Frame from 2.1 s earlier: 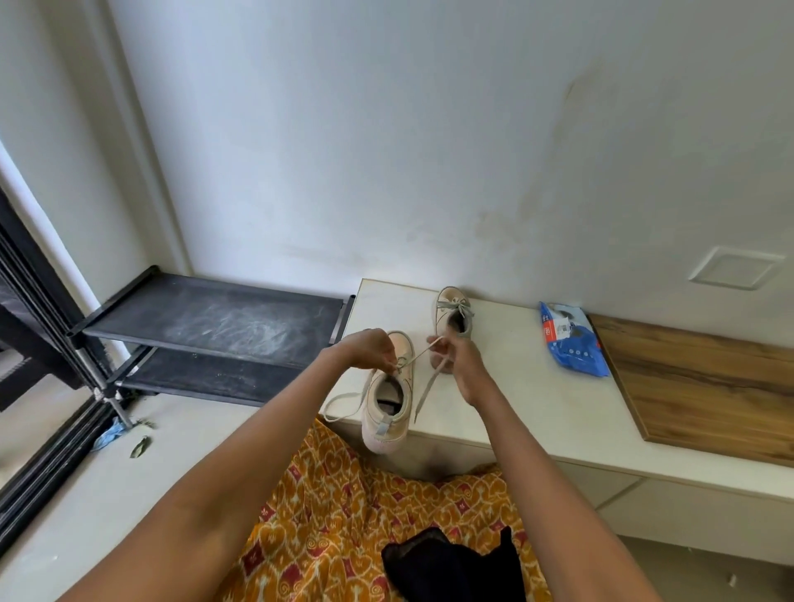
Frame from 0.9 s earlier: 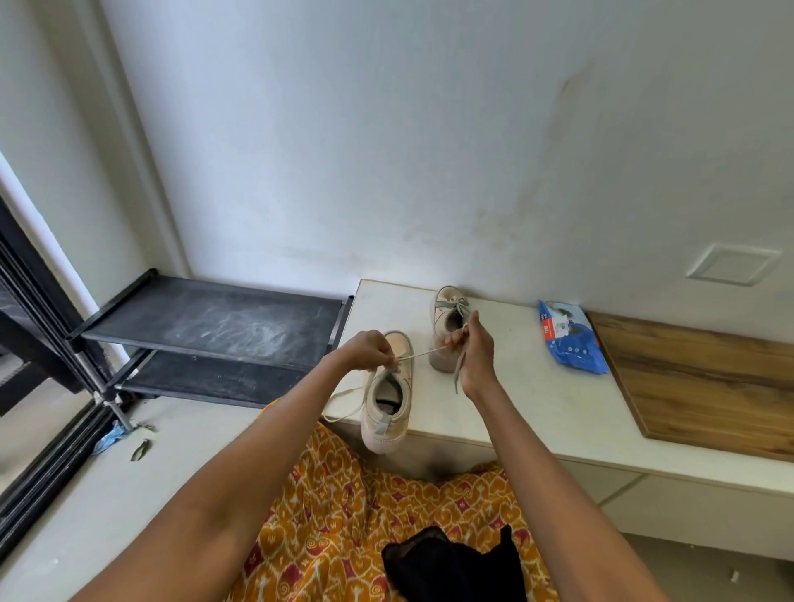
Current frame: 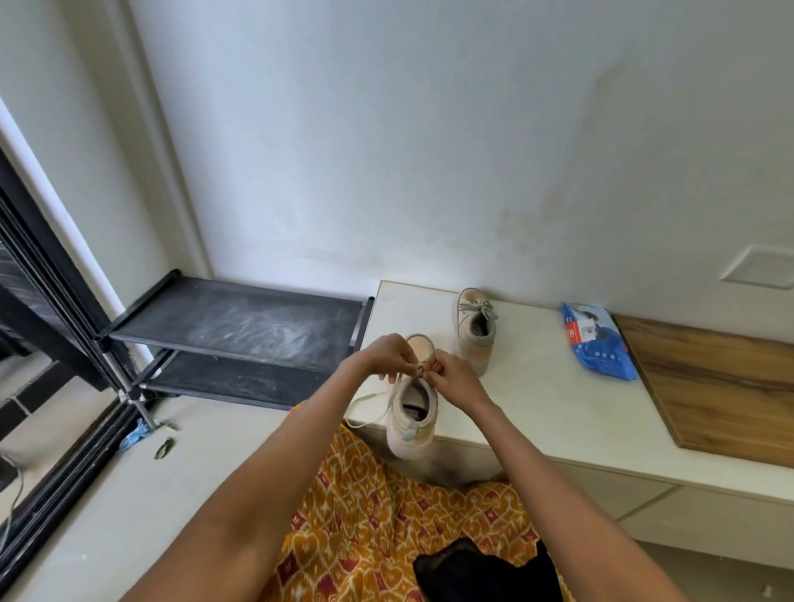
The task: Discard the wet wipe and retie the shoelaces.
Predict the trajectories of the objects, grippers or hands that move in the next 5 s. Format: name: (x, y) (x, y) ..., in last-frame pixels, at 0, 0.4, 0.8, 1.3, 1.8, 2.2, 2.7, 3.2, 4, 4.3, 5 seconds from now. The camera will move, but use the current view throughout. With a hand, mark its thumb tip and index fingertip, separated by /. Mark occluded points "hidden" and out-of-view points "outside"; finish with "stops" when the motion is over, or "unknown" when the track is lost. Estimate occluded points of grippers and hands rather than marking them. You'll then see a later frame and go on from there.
left hand: (416, 371)/(411, 372) (422, 367)/(412, 365) (418, 363)/(417, 358) (414, 368)/(414, 366) (419, 365)/(417, 366) (421, 363)/(418, 365) (419, 364)/(414, 367) (392, 320)/(399, 345) (415, 367)/(415, 360) (416, 367)/(414, 366) (406, 349)/(407, 356)
right hand: (425, 374)/(426, 372) (421, 372)/(421, 371) (426, 366)/(414, 365) (443, 347)/(441, 354) (427, 369)/(428, 377) (434, 369)/(433, 374) (413, 380)/(410, 355) (427, 379)/(428, 382) (428, 373)/(415, 369) (423, 375)/(417, 375) (412, 353)/(420, 354)

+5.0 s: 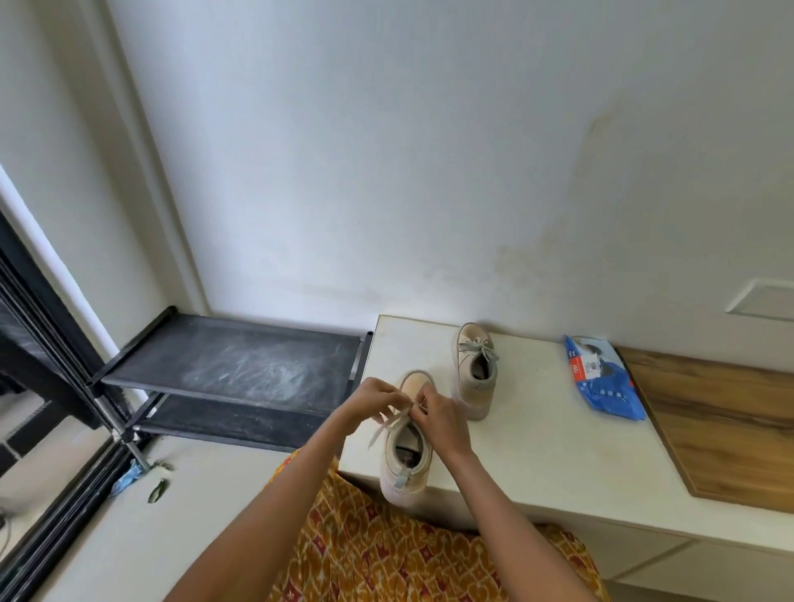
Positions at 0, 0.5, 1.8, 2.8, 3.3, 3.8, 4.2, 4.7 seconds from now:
left hand: (405, 398)/(406, 404) (389, 388)/(390, 392) (403, 402)/(400, 401) (401, 408)/(399, 413) (411, 410)/(408, 411) (406, 407)/(399, 414) (408, 409)/(404, 415) (412, 409)/(406, 417)
right hand: (411, 402)/(419, 402) (416, 406)/(421, 407) (417, 403)/(411, 399) (416, 403)/(413, 401) (464, 399)/(454, 411) (427, 417)/(434, 428) (440, 411)/(432, 429) (419, 414)/(435, 429)

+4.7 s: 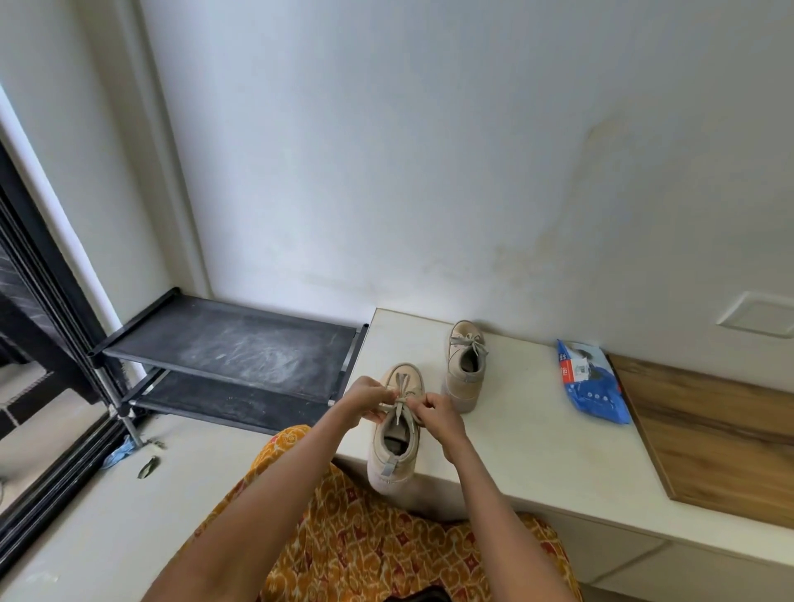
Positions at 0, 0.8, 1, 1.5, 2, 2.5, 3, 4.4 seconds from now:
beige lace-up sneaker: (396, 428) (396, 429) (396, 430) (396, 430) (404, 404) (407, 369) (406, 368) (246, 339)
beige lace-up sneaker: (465, 364) (465, 364) (465, 364) (465, 364) (465, 364) (465, 364) (465, 362) (293, 343)
left hand: (399, 395)/(393, 402) (391, 397)/(391, 401) (396, 397)/(390, 405) (393, 393)/(386, 405) (366, 356)/(374, 375) (419, 362)/(399, 359) (407, 403)/(402, 382) (230, 364)/(235, 355)
right hand: (406, 400)/(421, 415) (414, 393)/(413, 410) (408, 391)/(415, 413) (403, 399)/(412, 415) (430, 387)/(417, 398) (438, 355)/(428, 355) (457, 386)/(471, 370) (287, 364)/(293, 354)

